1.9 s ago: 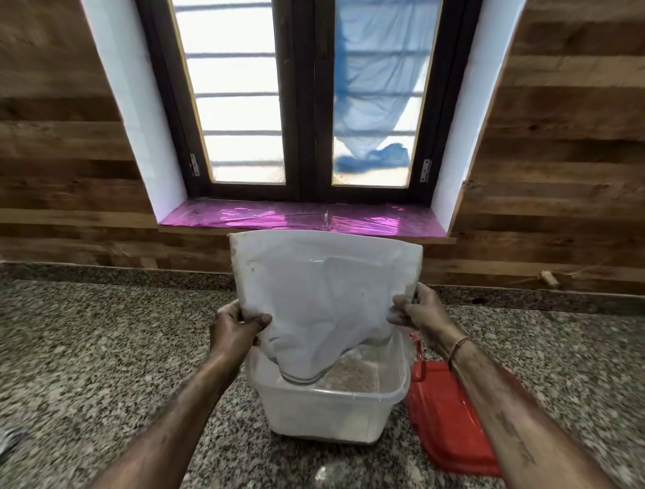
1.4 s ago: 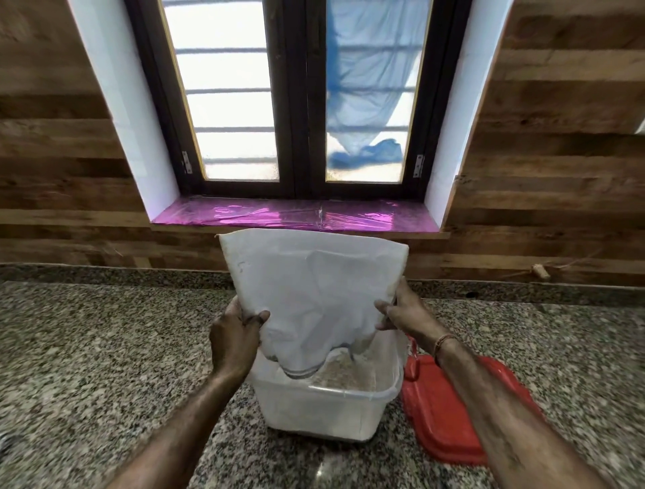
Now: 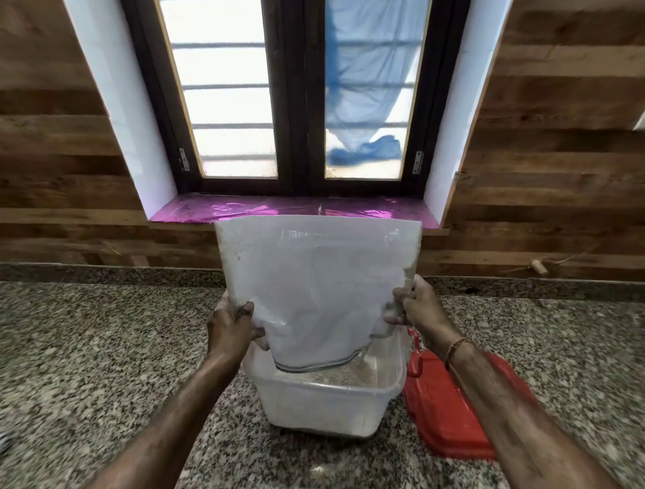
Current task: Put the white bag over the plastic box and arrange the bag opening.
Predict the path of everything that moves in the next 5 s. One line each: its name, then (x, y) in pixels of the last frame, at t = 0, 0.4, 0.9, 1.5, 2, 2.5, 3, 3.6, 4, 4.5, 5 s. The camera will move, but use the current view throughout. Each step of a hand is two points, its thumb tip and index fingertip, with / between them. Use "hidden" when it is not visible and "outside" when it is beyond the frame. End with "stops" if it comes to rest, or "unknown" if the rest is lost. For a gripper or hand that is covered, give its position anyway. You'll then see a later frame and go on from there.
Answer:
white plastic bag: (319, 287) (313, 283) (316, 290) (313, 285) (306, 290) (317, 292) (319, 289) (322, 276) (329, 260) (261, 280) (165, 363)
left hand: (248, 305)/(247, 293) (249, 308)/(237, 292) (334, 225)/(302, 186) (352, 204)/(350, 208) (342, 218)/(341, 221) (367, 220)/(361, 223) (269, 297)/(260, 291) (256, 297)/(249, 293) (250, 263)/(247, 269) (166, 269)/(164, 275) (61, 364)/(51, 357)
right hand: (396, 293)/(390, 282) (402, 274)/(392, 278) (396, 272)/(384, 271) (379, 264)/(371, 268) (371, 290)/(375, 291) (364, 311)/(371, 308) (381, 291)/(383, 296) (384, 301)/(385, 298) (391, 275)/(388, 270) (313, 275)/(310, 275) (205, 342)/(214, 343)

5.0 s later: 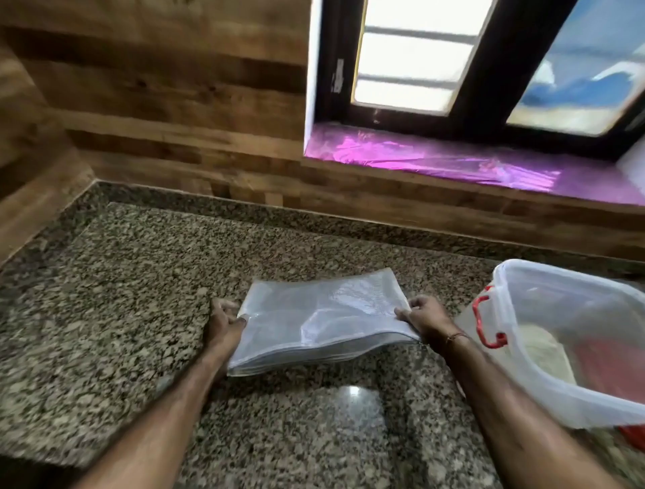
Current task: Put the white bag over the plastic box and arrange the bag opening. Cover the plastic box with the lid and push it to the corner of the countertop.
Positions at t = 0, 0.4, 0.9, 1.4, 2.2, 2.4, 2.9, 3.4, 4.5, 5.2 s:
white plastic bag: (322, 321) (315, 336) (318, 343) (299, 339) stops
red plastic lid: (615, 378) (615, 378) (615, 378) (615, 378) (615, 378) (628, 395) (606, 390) outside (570, 324) (586, 329)
left hand: (245, 319)/(236, 311) (261, 367)/(245, 334) (276, 366)/(249, 327) (425, 297)/(390, 266) outside outside outside outside (569, 304)/(507, 284) (580, 305)/(504, 303)
right hand: (393, 313)/(401, 315) (379, 360)/(390, 357) (393, 366)/(405, 347) (474, 292)/(487, 268) outside outside outside outside outside outside

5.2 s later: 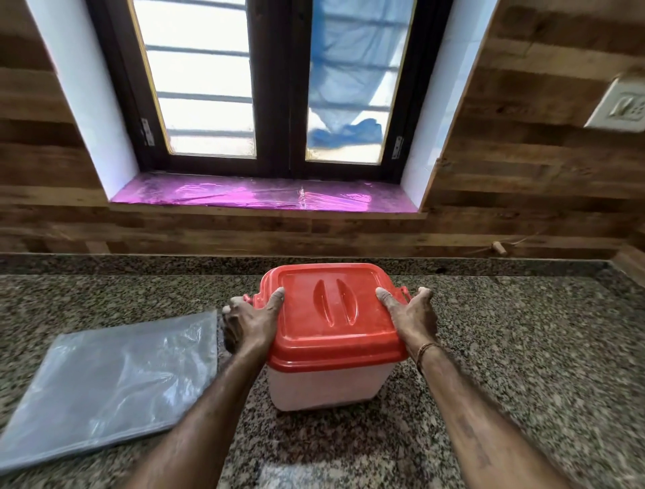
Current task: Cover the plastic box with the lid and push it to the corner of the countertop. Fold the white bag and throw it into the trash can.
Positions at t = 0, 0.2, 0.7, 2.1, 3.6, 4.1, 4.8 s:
white plastic bag: (121, 385) (121, 385) (121, 385) hidden (170, 399) (185, 434) (179, 443)
translucent plastic box: (331, 378) (330, 376) (327, 380) (321, 282) (280, 287) stops
red plastic lid: (335, 313) (334, 312) (332, 314) (320, 242) (326, 238) stops
left hand: (284, 288)/(251, 300) (285, 301)/(242, 299) (279, 296)/(259, 293) (284, 222)/(269, 240) (100, 473)/(79, 479) (114, 415)/(103, 392) (104, 409)/(101, 418)
right hand: (375, 286)/(410, 291) (377, 286)/(402, 293) (387, 290)/(397, 295) (354, 226)/(359, 245) (185, 423)/(194, 415) (220, 426)/(224, 426) (231, 418)/(229, 428)

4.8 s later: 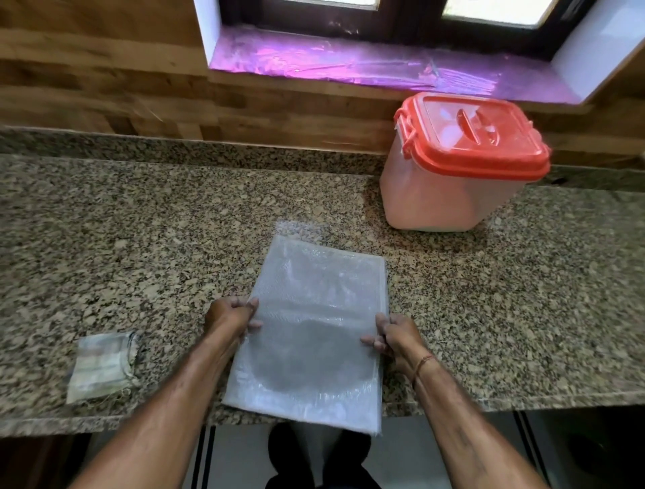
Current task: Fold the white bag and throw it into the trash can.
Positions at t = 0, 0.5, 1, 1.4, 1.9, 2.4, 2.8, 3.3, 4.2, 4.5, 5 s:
white plastic bag: (312, 331) (314, 244) (308, 308) (319, 324) (323, 322) (317, 313) (310, 330) (163, 483) outside outside outside
left hand: (256, 302)/(254, 309) (251, 245)/(250, 270) (255, 306)/(245, 331) (292, 335)/(281, 288) (313, 344)/(283, 303) (291, 294)/(288, 306) (274, 310)/(269, 327) outside outside outside outside
right hand: (377, 318)/(374, 325) (390, 243)/(378, 252) (373, 319)/(374, 334) (382, 333)/(387, 343) (357, 339)/(351, 345) (353, 301)/(346, 295) (353, 298)/(344, 311) (231, 433)/(227, 461) outside outside outside

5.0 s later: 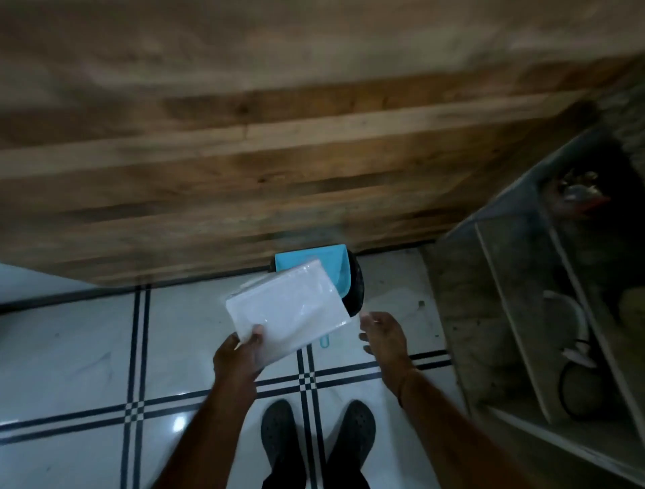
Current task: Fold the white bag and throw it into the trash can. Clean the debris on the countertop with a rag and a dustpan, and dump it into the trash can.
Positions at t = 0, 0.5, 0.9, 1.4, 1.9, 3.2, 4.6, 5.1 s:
white plastic bag: (287, 311) (275, 300) (284, 292) (306, 281) (319, 278) hidden hidden hidden
blue dustpan: (324, 266) (318, 273) (370, 288) (381, 307) (388, 319) outside outside outside
left hand: (263, 327)/(259, 330) (259, 314)/(258, 313) (268, 299)/(263, 307) (300, 289)/(294, 289) (312, 295)/(301, 287) outside outside outside
right hand: (358, 314)/(362, 320) (304, 323)/(311, 326) (359, 339)/(362, 344) (371, 358)/(372, 362) (393, 378)/(391, 392) outside outside outside

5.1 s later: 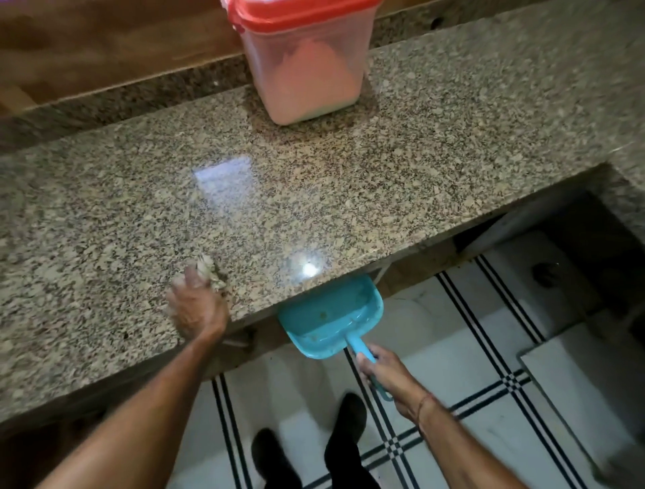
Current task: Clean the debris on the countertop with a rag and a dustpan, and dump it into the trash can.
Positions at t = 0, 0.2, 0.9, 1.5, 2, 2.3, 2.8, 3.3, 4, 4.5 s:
blue dustpan: (332, 317) (341, 317) (334, 309) (332, 313) (311, 311) (296, 321) (309, 316) (363, 301) (416, 281) (437, 275)
small checked rag: (205, 273) (278, 263) (292, 238) (258, 189) (202, 204) (203, 221) (243, 199) (328, 196) (380, 160) (424, 163)
left hand: (208, 290)/(192, 270) (275, 274)/(266, 250) (289, 235)/(286, 230) (267, 188)/(266, 191) (210, 203)/(211, 206) (202, 224)/(208, 207) (251, 197)/(250, 194) (322, 208)/(331, 193) (378, 158)/(374, 160) (409, 160)/(413, 159)
right hand: (359, 357)/(352, 351) (366, 358)/(359, 353) (365, 348)/(359, 342) (342, 343)/(340, 338) (321, 335)/(320, 327) (315, 345)/(311, 336) (325, 343)/(321, 333) (385, 348)/(380, 334) (449, 320)/(444, 309) (475, 316)/(468, 306)

